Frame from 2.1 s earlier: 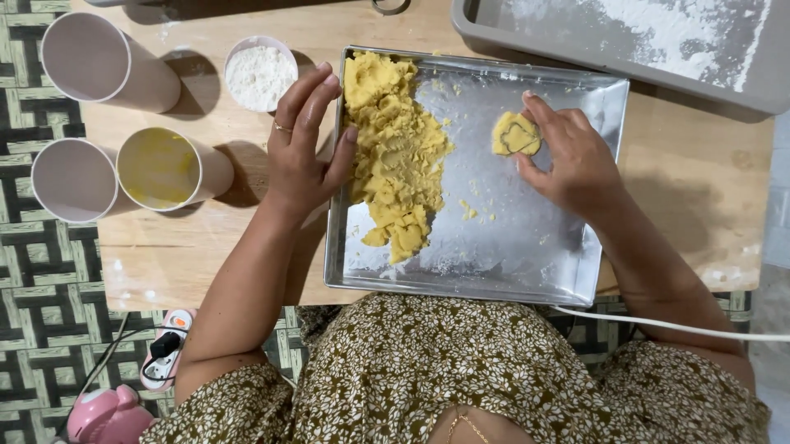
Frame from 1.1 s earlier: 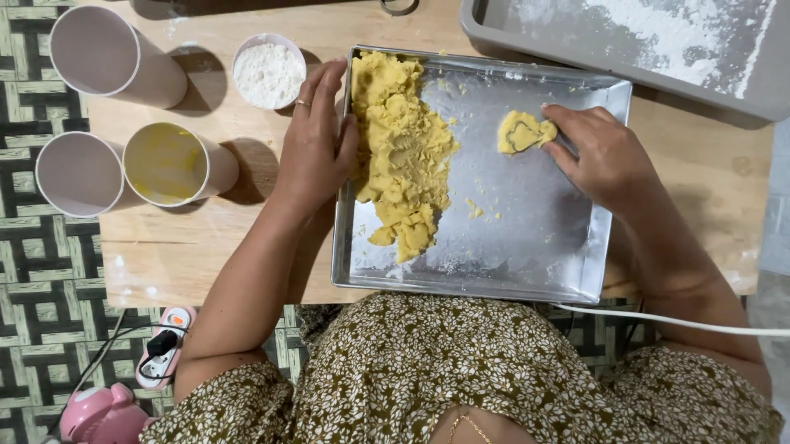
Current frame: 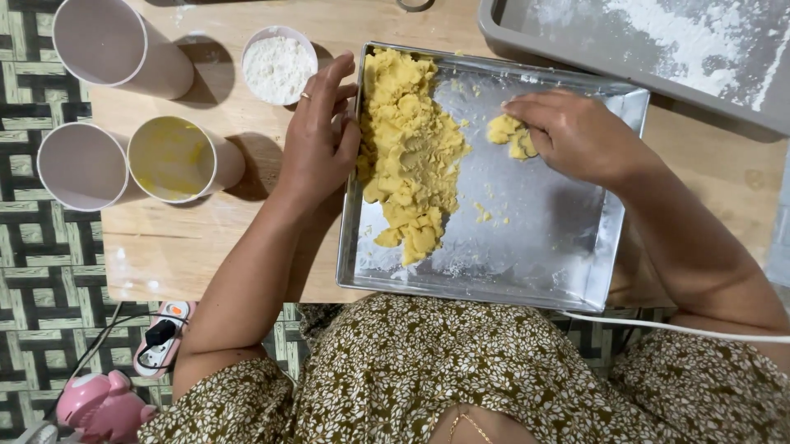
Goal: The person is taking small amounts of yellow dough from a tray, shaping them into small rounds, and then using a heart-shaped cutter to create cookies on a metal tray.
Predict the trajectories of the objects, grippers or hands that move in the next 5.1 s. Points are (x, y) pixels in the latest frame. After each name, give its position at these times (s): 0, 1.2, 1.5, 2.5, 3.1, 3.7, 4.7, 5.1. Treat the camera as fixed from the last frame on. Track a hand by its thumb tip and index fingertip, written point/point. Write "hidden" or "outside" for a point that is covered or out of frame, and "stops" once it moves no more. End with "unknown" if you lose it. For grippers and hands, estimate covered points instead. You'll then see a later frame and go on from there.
yellow dough scraps: (500, 128) (484, 145) (484, 145) (481, 150) (501, 193) (508, 194) (448, 160) (420, 150)
right hand: (531, 126)/(503, 110) (545, 138)/(499, 107) (549, 139)/(494, 102) (530, 153)/(478, 130) (545, 198)/(511, 192) (579, 193)/(545, 185) (463, 173)/(440, 160) (439, 167)/(419, 154)

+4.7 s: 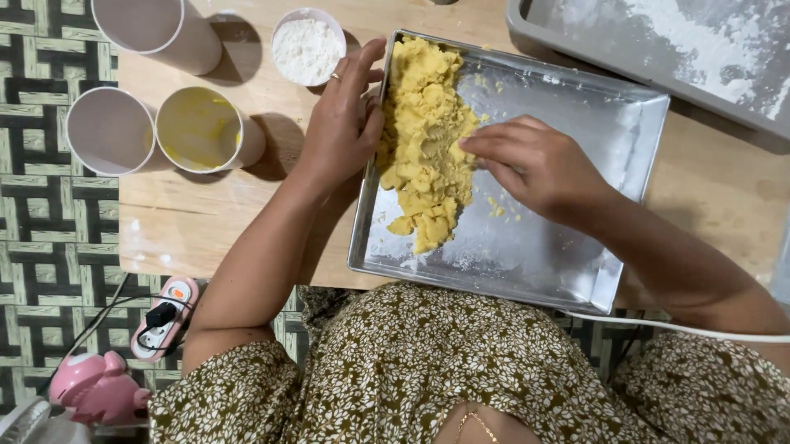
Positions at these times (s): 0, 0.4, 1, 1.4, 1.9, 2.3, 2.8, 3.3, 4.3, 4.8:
small metal cookie cutter: (552, 142) (552, 142) (552, 142) (550, 144) (548, 146) (545, 148) (540, 173) (566, 188) (521, 173) (518, 180)
yellow dough cookie piece: (553, 142) (553, 142) (553, 142) (552, 145) (550, 148) (548, 149) (541, 174) (565, 189) (519, 173) (518, 181)
yellow dough scraps: (469, 150) (440, 139) hidden hidden hidden hidden hidden hidden hidden hidden
left hand: (373, 105)/(384, 45) (371, 104)/(382, 44) (372, 104)/(384, 45) (372, 103)/(382, 44) (380, 99)/(386, 42) (381, 103)/(387, 44) (379, 103)/(385, 45) (417, 112)/(410, 45) (518, 189)/(530, 145) (517, 197)/(530, 140)
right hand: (484, 163)/(461, 150) (459, 157)/(441, 143) (475, 186)/(441, 165) (543, 142)/(508, 120) (548, 165)/(543, 136) (544, 161)/(540, 136) (540, 185)/(533, 163) (585, 196)/(556, 170) (535, 170)/(519, 140) (518, 179)/(519, 137)

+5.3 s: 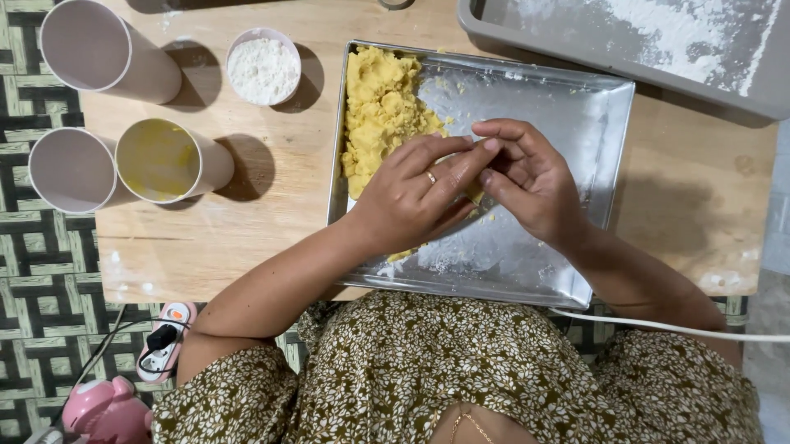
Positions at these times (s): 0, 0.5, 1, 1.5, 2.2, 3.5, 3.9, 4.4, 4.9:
yellow dough cookie piece: (474, 190) hidden hidden hidden hidden hidden hidden hidden (488, 148)
left hand: (484, 195)/(490, 150) (484, 186)/(500, 157) (481, 182)/(506, 158) (481, 181)/(507, 156) (484, 184)/(501, 154) (483, 184)/(501, 156) (486, 187)/(503, 159) (482, 184)/(502, 160) (483, 201)/(482, 155)
right hand: (482, 179)/(476, 132) (482, 173)/(480, 121) (479, 171)/(475, 123) (479, 168)/(474, 124) (472, 180)/(471, 128) (481, 178)/(472, 130) (482, 175)/(474, 131) (485, 183)/(470, 132) (503, 148)/(490, 111)

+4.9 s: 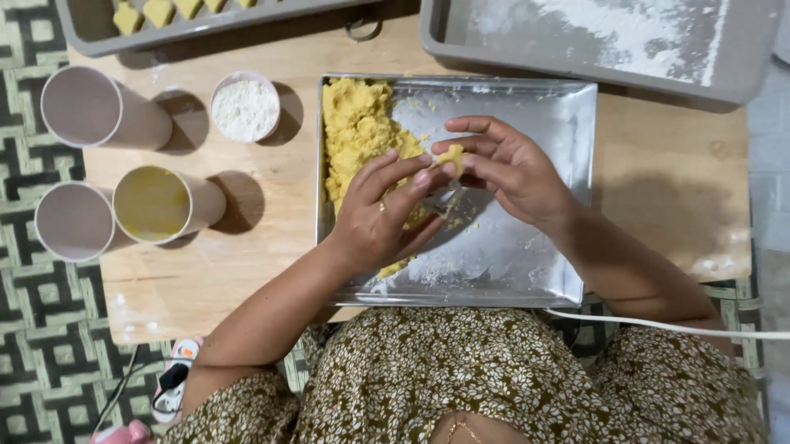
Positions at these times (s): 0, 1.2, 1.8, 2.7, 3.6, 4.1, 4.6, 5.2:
small metal cookie cutter: (443, 199) (436, 195) (438, 193) (440, 192) (440, 186) (438, 155) (442, 103) (442, 103)
yellow dough cookie piece: (451, 160) outside hidden hidden hidden hidden hidden hidden
left hand: (447, 211)/(434, 169) (439, 210)/(426, 172) (442, 210)/(427, 172) (444, 210)/(429, 171) (447, 207)/(435, 160) (442, 190)/(412, 135) (319, 144)/(263, 97) (343, 154)/(303, 107)
right hand: (464, 160)/(449, 126) outside outside outside (571, 1)/outside (439, 178)/(418, 108) (411, 206)/(378, 126) (414, 208)/(382, 125)

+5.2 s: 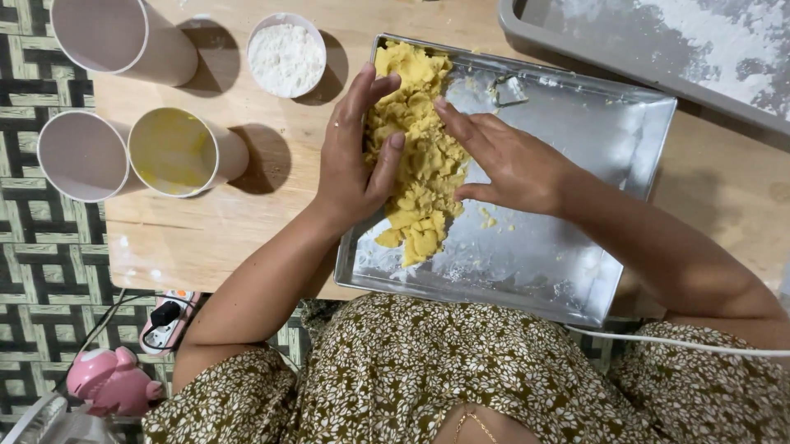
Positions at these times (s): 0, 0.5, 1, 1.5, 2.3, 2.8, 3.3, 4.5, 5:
small yellow dough ball: hidden hidden (528, 158) (526, 146) (537, 143) (540, 141) (539, 146) (552, 142) (544, 148)
right hand: (453, 199)/(439, 103) (458, 202)/(442, 139) (548, 158)/(539, 141) (535, 161)/(523, 144) (444, 185)/(438, 161) (566, 153)/(558, 134) (550, 177)/(550, 130) (569, 146)/(568, 132) (553, 152)/(542, 132)

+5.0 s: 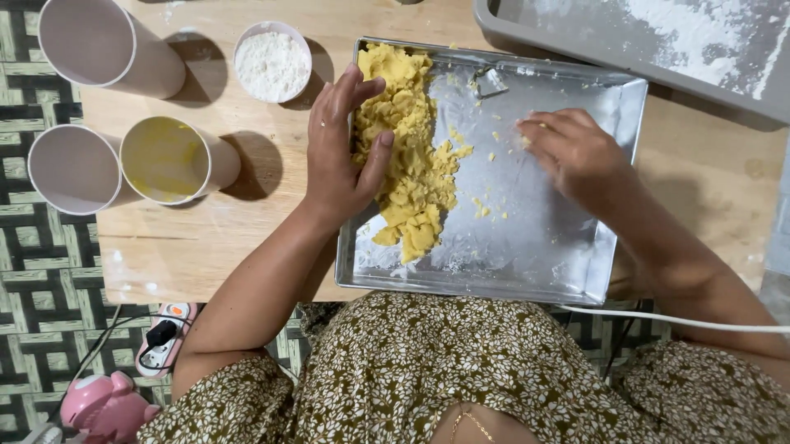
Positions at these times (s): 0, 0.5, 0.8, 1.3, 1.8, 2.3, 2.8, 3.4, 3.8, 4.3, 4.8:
small yellow dough ball: (526, 141) (548, 125) (544, 131) (553, 115) (558, 118) (553, 128) (539, 122) (541, 133) (577, 107) (536, 134) (526, 135)
right hand: (535, 144)/(522, 126) (530, 129)/(519, 119) (528, 137)/(518, 121) (533, 129)/(529, 96) (531, 126)/(534, 107) (525, 138)/(523, 117) (543, 119)/(521, 92) (535, 132)/(520, 107) (579, 117)/(567, 80) (534, 151)/(538, 113) (532, 148)/(526, 133)

